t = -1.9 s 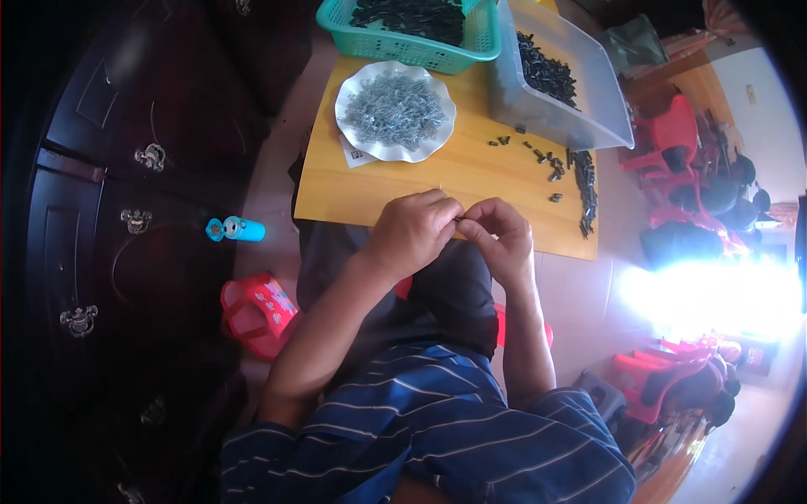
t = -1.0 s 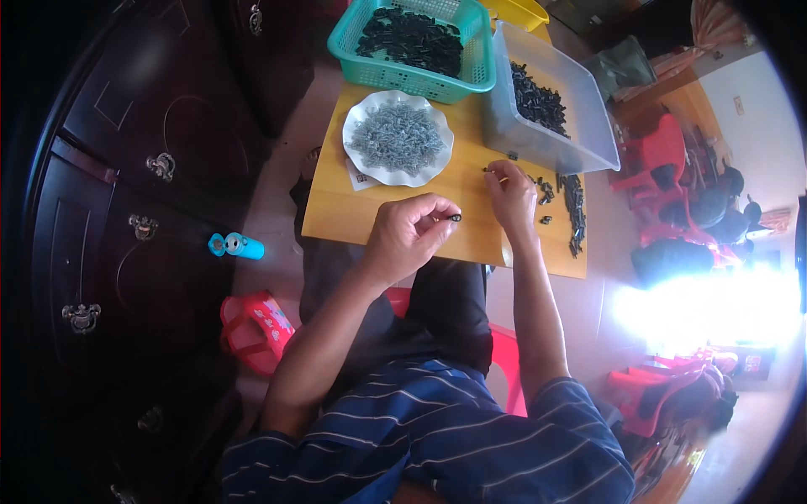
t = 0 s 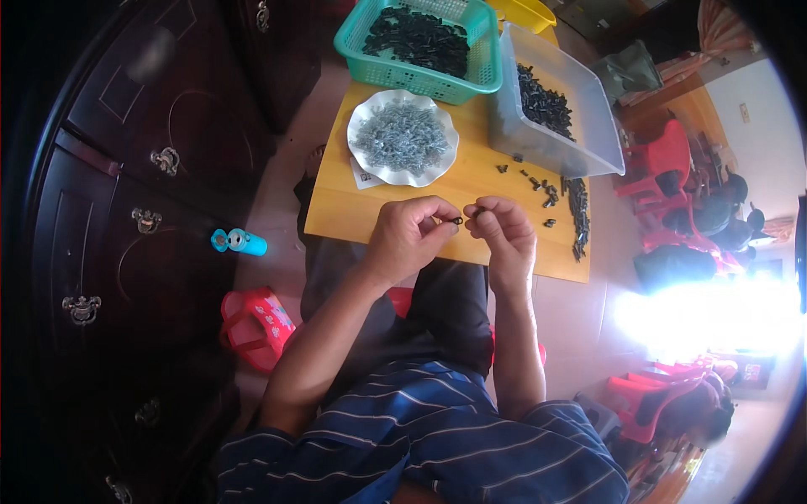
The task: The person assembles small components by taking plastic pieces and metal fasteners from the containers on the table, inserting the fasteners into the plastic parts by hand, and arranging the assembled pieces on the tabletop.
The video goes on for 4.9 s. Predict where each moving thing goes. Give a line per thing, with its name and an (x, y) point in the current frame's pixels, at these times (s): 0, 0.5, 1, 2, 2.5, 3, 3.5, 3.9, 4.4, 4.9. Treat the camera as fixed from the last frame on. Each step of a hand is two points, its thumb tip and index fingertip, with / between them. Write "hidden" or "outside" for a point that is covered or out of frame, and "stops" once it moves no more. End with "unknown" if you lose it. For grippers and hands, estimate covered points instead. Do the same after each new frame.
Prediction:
small black plastic piece with metal fastener: (456, 220) (455, 225) (454, 227) (457, 230) (463, 233) (460, 187) hidden hidden hidden hidden
small black plastic piece: (478, 210) (464, 223) (461, 227) (465, 231) (464, 205) (463, 178) hidden hidden hidden hidden
left hand: (452, 225)/(453, 216) (450, 230)/(449, 222) (446, 227)/(448, 221) (452, 230)/(456, 223) (457, 233)/(458, 227) (434, 203)/(436, 191) (444, 212)/(444, 208) stops
right hand: (482, 214)/(478, 202) (466, 226)/(466, 217) (461, 229)/(461, 221) (480, 227)/(445, 221) (476, 225)/(442, 221) (469, 175)/(456, 168) (509, 62)/(514, 40) (473, 179)/(475, 176) (428, 160)/(440, 156) (419, 162)/(434, 153)

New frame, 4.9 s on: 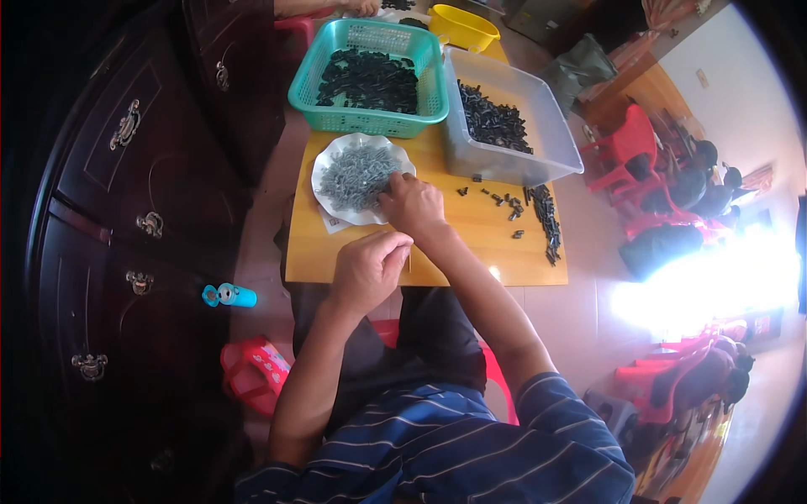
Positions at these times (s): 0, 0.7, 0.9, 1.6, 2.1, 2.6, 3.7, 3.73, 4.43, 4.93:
left hand: (405, 246)/(407, 241) (404, 248)/(407, 242) (403, 248)/(406, 243) (409, 254)/(411, 249) (408, 255)/(410, 250) (423, 268)/(429, 256) (416, 265)/(414, 261) stops
right hand: (383, 198)/(396, 187) (385, 198)/(393, 191) (388, 195)/(394, 192) (457, 202)/(459, 199) (491, 207)/(493, 199) (432, 261)/(434, 248) (489, 216)/(490, 210) (494, 213)/(494, 207) (501, 206)/(506, 204) (466, 238)/(466, 227)

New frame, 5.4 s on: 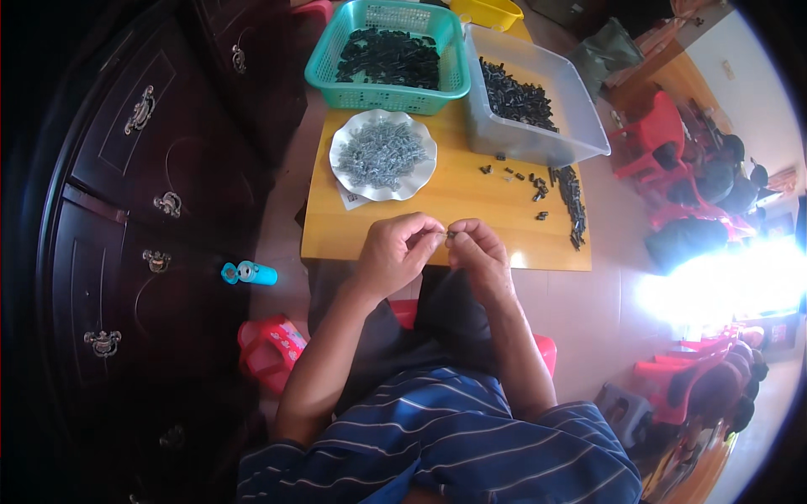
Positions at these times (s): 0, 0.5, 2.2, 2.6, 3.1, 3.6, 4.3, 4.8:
thin metal fastener: (445, 234) (446, 236) (447, 239) (434, 232) (430, 231) (428, 228) hidden hidden
small black plastic piece: (451, 234) (454, 234) (450, 239) (439, 230) (437, 231) (435, 226) (443, 226) (445, 227)
small black plastic piece: hidden hidden hidden hidden hidden (490, 187) (452, 222) (451, 225)
right hand: (461, 234)/(452, 227) (457, 237)/(450, 230) (454, 239)/(447, 240) (510, 174)/(511, 171) (511, 168)/(513, 166) (494, 189)/(488, 180) (456, 224)/(454, 215) (454, 226)/(452, 222)

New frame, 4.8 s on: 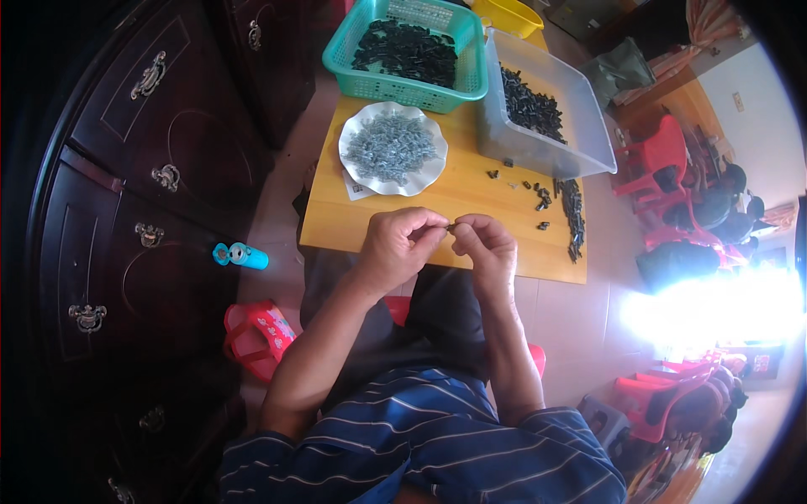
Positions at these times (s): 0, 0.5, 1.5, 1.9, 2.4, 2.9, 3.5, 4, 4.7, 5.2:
small black plastic piece: (449, 227) (442, 229) (444, 222) (454, 230) (453, 227) (459, 238) (453, 246) (449, 245) hidden hidden
small black plastic piece: (455, 226) (447, 229) (453, 224) (461, 232) (455, 233) (454, 236) (454, 240) (451, 241) hidden hidden
left hand: (441, 229)/(441, 223) (432, 230)/(436, 225) (437, 223)/(440, 214) (443, 231)/(447, 223) (444, 236)/(453, 217) (453, 254)/(463, 232) (450, 259)/(458, 229) (452, 255)/(452, 233) (437, 225)/(425, 205) (448, 242)/(433, 242)
right hand: (458, 227)/(456, 223) (450, 232)/(448, 226) (469, 224)/(456, 215) (475, 227)/(435, 219) (469, 235)/(451, 220) (469, 244)/(456, 228) (467, 243)/(438, 242) (470, 237)/(443, 230) (441, 202)/(442, 199) (481, 139)/(481, 128)

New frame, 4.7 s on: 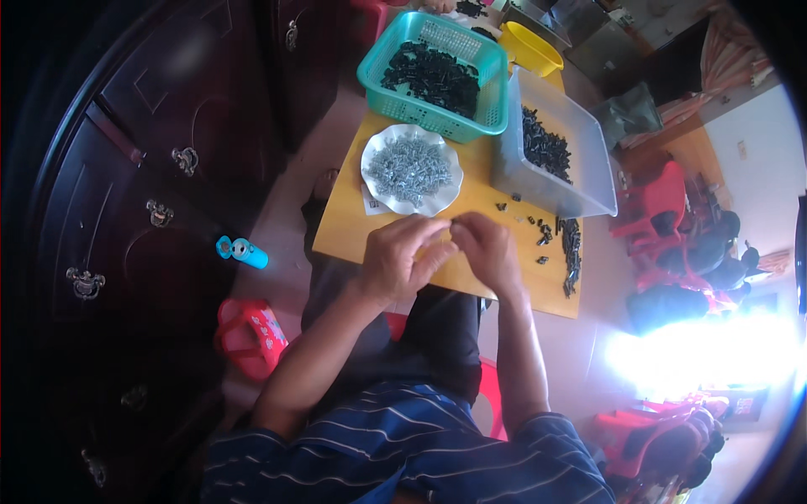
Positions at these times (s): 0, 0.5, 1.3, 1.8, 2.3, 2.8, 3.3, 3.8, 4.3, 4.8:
small black plastic piece: hidden hidden hidden (458, 241) (502, 236) stops
left hand: (454, 248)/(445, 228) (459, 266)/(445, 264) (454, 268)/(444, 266) (444, 254)/(451, 239) (440, 268)/(445, 256) (439, 267)/(441, 259) (438, 267)/(439, 260) (439, 263)/(437, 258) (433, 251)/(429, 245) (432, 247)/(429, 242)
right hand: (457, 227)/(457, 224) (500, 173)/(502, 162) (507, 210)/(508, 206) (463, 243)/(463, 240) (509, 241)/(510, 239) (527, 237)/(528, 233) (520, 226)/(521, 223) (474, 194)/(476, 196) (466, 190)/(464, 172) (460, 187)/(458, 170)

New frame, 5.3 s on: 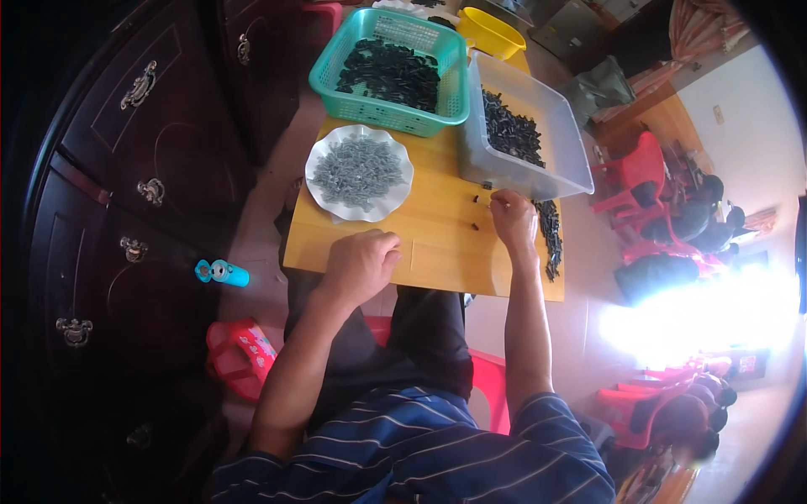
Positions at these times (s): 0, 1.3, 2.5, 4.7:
left hand: (398, 255)/(394, 248) (402, 262)/(399, 253) (430, 267)/(429, 262) (422, 261)/(417, 261)
right hand: (496, 201)/(495, 196) (524, 218)/(522, 216) (439, 265)/(433, 268) (526, 246)/(531, 244)

